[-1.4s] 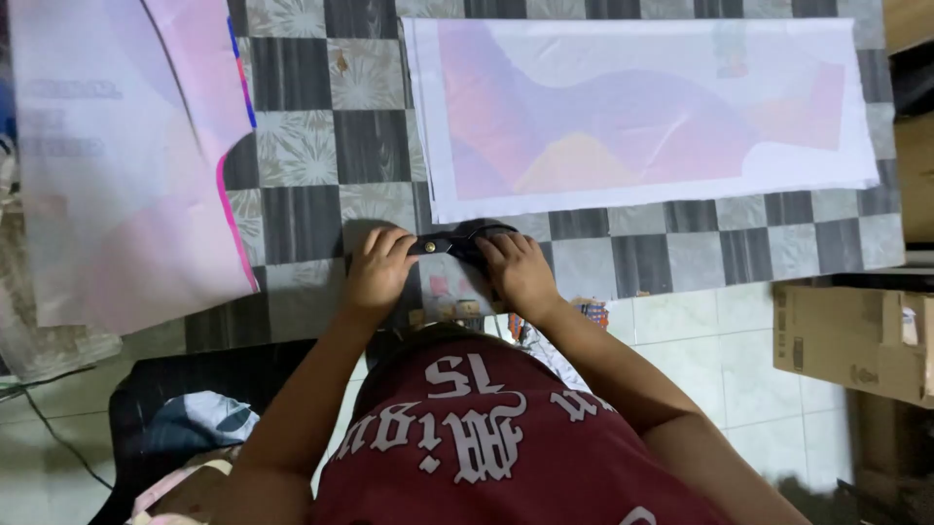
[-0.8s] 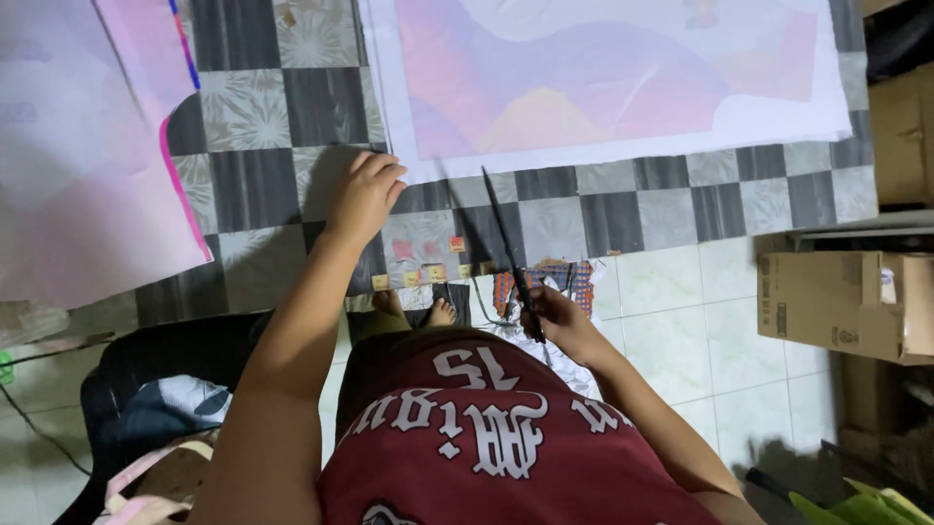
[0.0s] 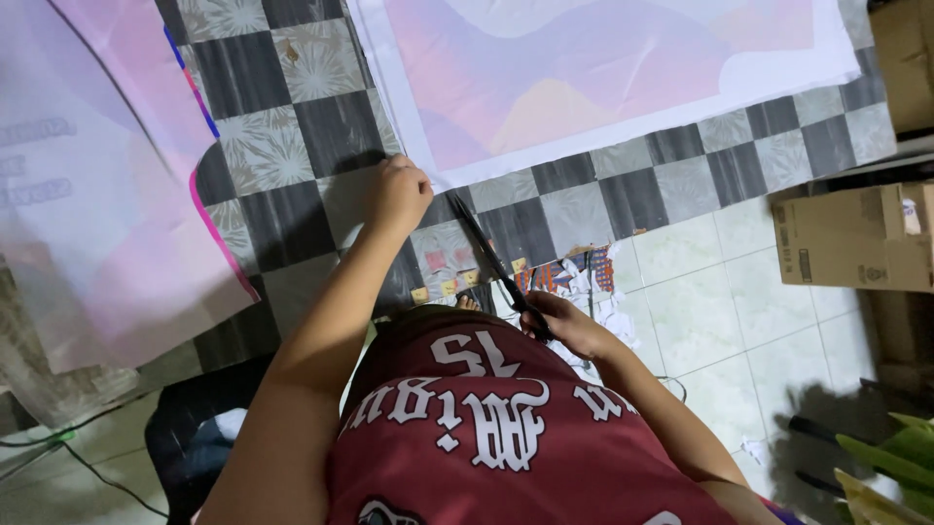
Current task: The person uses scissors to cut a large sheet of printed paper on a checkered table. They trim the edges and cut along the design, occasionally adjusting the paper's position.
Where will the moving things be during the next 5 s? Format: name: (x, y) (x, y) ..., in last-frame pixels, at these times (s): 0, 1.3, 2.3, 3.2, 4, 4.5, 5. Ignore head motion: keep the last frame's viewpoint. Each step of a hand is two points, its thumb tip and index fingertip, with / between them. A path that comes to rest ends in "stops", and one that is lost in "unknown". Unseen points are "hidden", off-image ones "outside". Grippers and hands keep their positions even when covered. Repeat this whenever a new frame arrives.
black scissors: (498, 267) (491, 265) (467, 237) (450, 200) (445, 187) (435, 161) (440, 163)
large pastel printed sheet: (606, 61) (595, 64) (579, 59) (574, 53) (575, 55) (571, 45) (571, 45)
right hand: (523, 316)/(517, 311) (510, 300)/(504, 305) (473, 273)/(475, 282) (458, 227)/(460, 246) (451, 213)/(458, 236) (436, 184)/(444, 210) (443, 186)/(453, 207)

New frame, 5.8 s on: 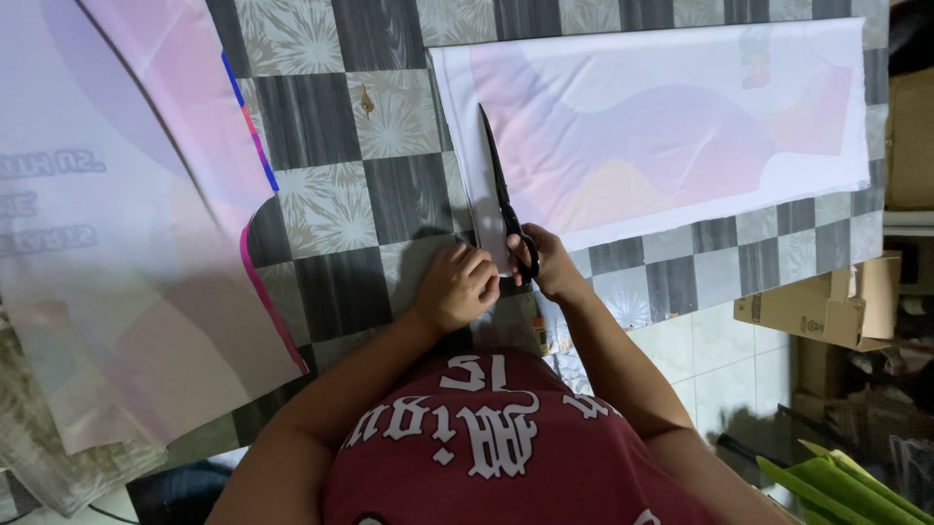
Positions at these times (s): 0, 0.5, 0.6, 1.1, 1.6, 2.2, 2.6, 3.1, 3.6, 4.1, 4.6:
black scissors: (505, 204) (501, 168) (501, 167) (499, 161) (495, 140) (526, 249) (714, 304) (846, 275) (819, 237) (774, 303) (775, 282)
large pastel printed sheet: (657, 137) (660, 135) (659, 134) (662, 132) (665, 130) (676, 148) (676, 148) (679, 150) (673, 144) (644, 158) (614, 153)
white trimmed strip: (476, 175) (474, 175) (473, 174) (471, 174) (471, 170) (478, 206) (606, 338) (744, 328) hidden hidden hidden
left hand: (491, 272)/(488, 280) (489, 274)/(486, 281) (489, 274)/(485, 281) (490, 273)/(486, 282) (494, 274)/(485, 282) (511, 310)/(514, 306) (568, 302)/(587, 286) (562, 156)/(544, 111) (544, 158)/(510, 110) (519, 134)/(521, 87) (751, 220)/(755, 210)
right hand: (503, 233)/(508, 249) (505, 189)/(500, 212) (504, 189)/(499, 212) (500, 186)/(499, 210) (493, 163)/(496, 189) (514, 314)/(528, 290) (700, 357)/(713, 335) (810, 288)/(827, 291) (794, 268)/(804, 270) (769, 329)/(761, 337) (779, 308)/(760, 314)

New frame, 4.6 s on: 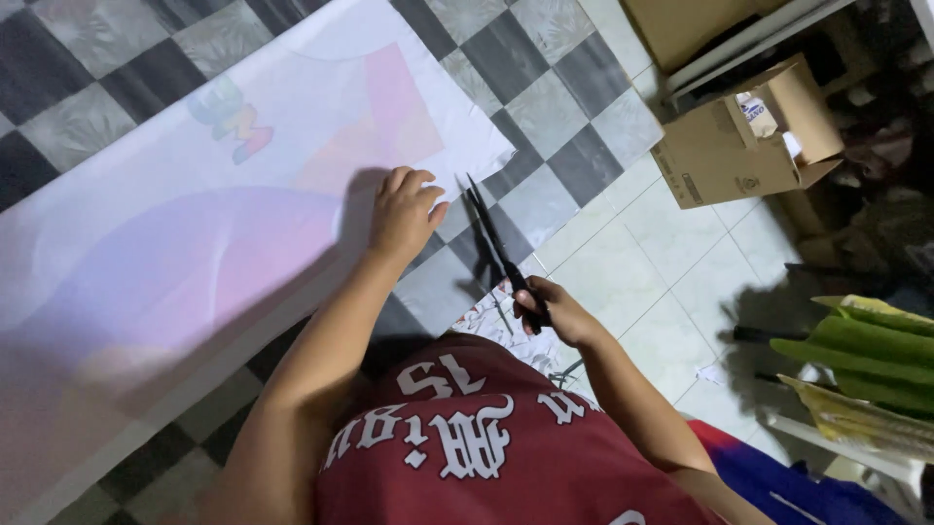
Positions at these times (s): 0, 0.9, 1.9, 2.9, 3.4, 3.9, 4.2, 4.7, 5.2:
black scissors: (505, 260) (490, 231) (485, 223) (474, 202) (470, 200) (464, 177) (458, 168) (459, 167) (447, 142)
large pastel printed sheet: (219, 241) (249, 228) (253, 224) (249, 221) (250, 220) (246, 222) stops
left hand: (443, 206)/(437, 195) (456, 182)/(454, 180) (452, 186)/(453, 182) (452, 183)/(453, 179) (452, 183)/(454, 178) (449, 192)/(453, 179) (442, 197)/(451, 181) (442, 197)/(452, 179) (449, 183)/(447, 186)
right hand: (513, 291)/(514, 300) (502, 262)/(505, 273) (497, 253)/(500, 270) (481, 229)/(484, 244) (474, 231)/(481, 245) (470, 201)/(472, 217) (459, 190)/(469, 210) (459, 196)/(470, 211) (449, 169)/(459, 187)

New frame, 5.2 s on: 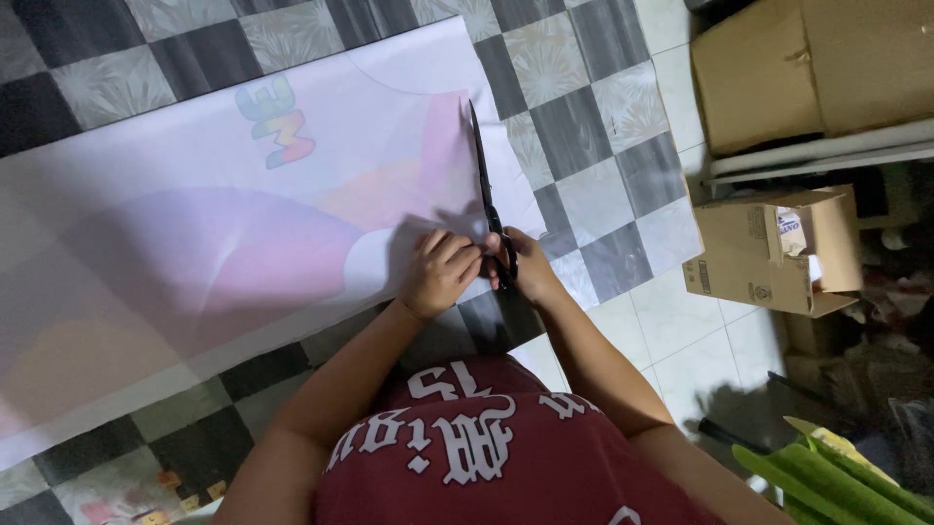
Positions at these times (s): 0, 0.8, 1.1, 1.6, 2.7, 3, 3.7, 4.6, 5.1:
black scissors: (490, 206) (487, 187) (485, 180) (483, 177) (481, 146) (476, 120) (478, 124) (554, 214) (699, 343)
large pastel printed sheet: (255, 230) (252, 233) (250, 232) (251, 230) (244, 234) (241, 234) (236, 241) (219, 265) (242, 251)
white tapered offcut: hidden (500, 129) (500, 129) (500, 129) (500, 129) (500, 129) (500, 129) (594, 271) hidden
right hand: (484, 234)/(488, 251) (486, 215)/(487, 232) (482, 208)/(486, 227) (479, 209)/(485, 228) (477, 167)/(481, 194) (470, 137)/(474, 163) (465, 141)/(478, 164) (539, 241)/(557, 243) (669, 360)/(684, 366)

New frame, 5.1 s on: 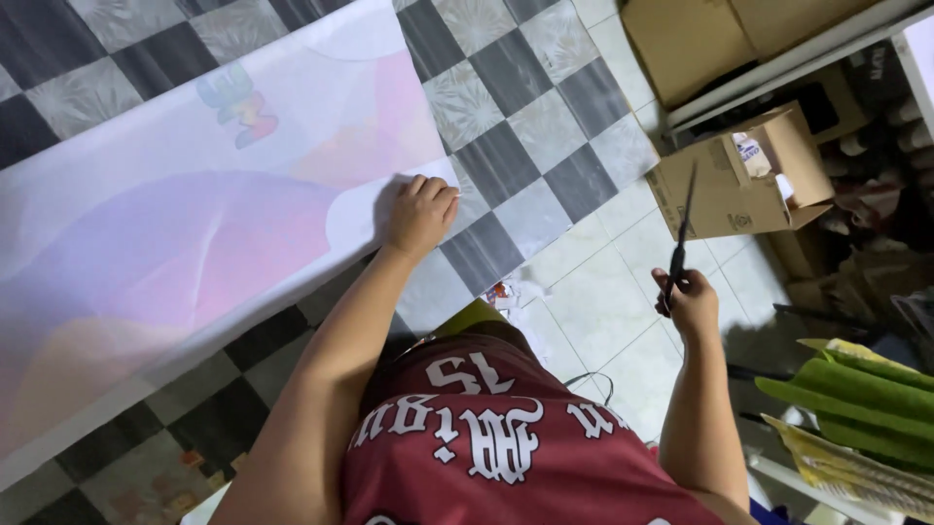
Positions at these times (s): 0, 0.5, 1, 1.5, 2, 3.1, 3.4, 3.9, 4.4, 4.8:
black scissors: (679, 248) (534, 94) (345, 41) (442, 44) (576, 85) (522, 88) (524, 84) (525, 83) (525, 88) (527, 97)
large pastel printed sheet: (226, 226) (264, 193) (200, 230) (265, 222) (340, 208) (330, 196) (333, 193) (332, 192) (334, 191) (327, 198)
left hand: (453, 198)/(455, 195) (398, 172)/(386, 163) (385, 228)/(329, 226) (429, 236)/(371, 230) (476, 120)/(466, 124) (474, 114)/(473, 114) (475, 110)/(475, 108) (478, 111)/(474, 109) (437, 210)/(363, 215) (455, 236)/(374, 252)
right hand: (654, 270)/(671, 276) (568, 138)/(566, 114) (409, 69)/(390, 36) (490, 86)/(478, 55) (616, 90)/(622, 89) (567, 87)/(558, 90) (566, 82)/(557, 84) (567, 83)/(561, 84) (568, 88)/(563, 89) (566, 102)/(564, 103)

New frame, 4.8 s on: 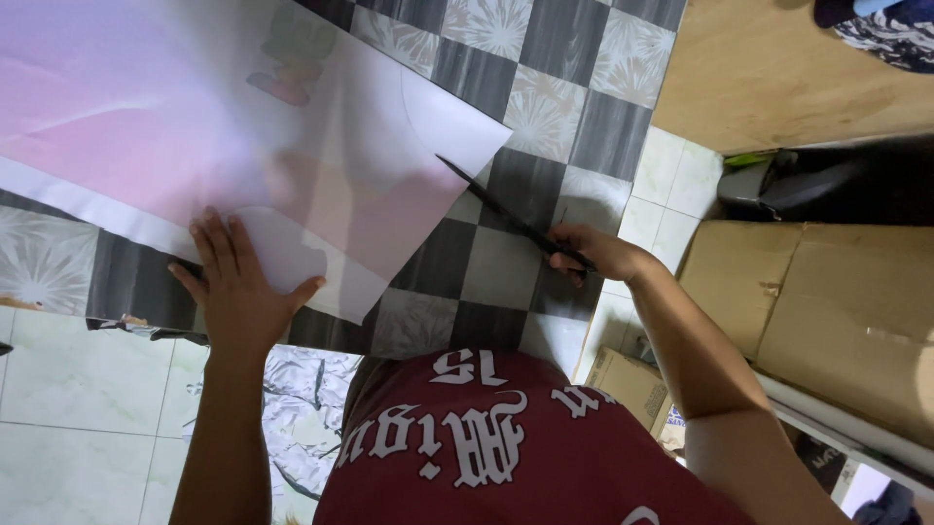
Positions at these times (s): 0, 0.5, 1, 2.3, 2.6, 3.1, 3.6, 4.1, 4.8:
black scissors: (522, 225) (507, 222) (489, 212) (461, 206) (456, 209) (449, 213) (437, 197) (428, 203) (412, 186)
large pastel printed sheet: (233, 131) (205, 124) (189, 118) (179, 117) stops
left hand: (325, 277)/(234, 218) (308, 295)/(210, 227) stops
right hand: (544, 263)/(547, 260) (531, 260)/(540, 260) (512, 251)/(525, 256) (468, 245)/(487, 255) (459, 250)/(476, 257) (449, 255)/(466, 264) (435, 234)/(454, 251) (419, 237)/(438, 255) (400, 214)/(414, 238)

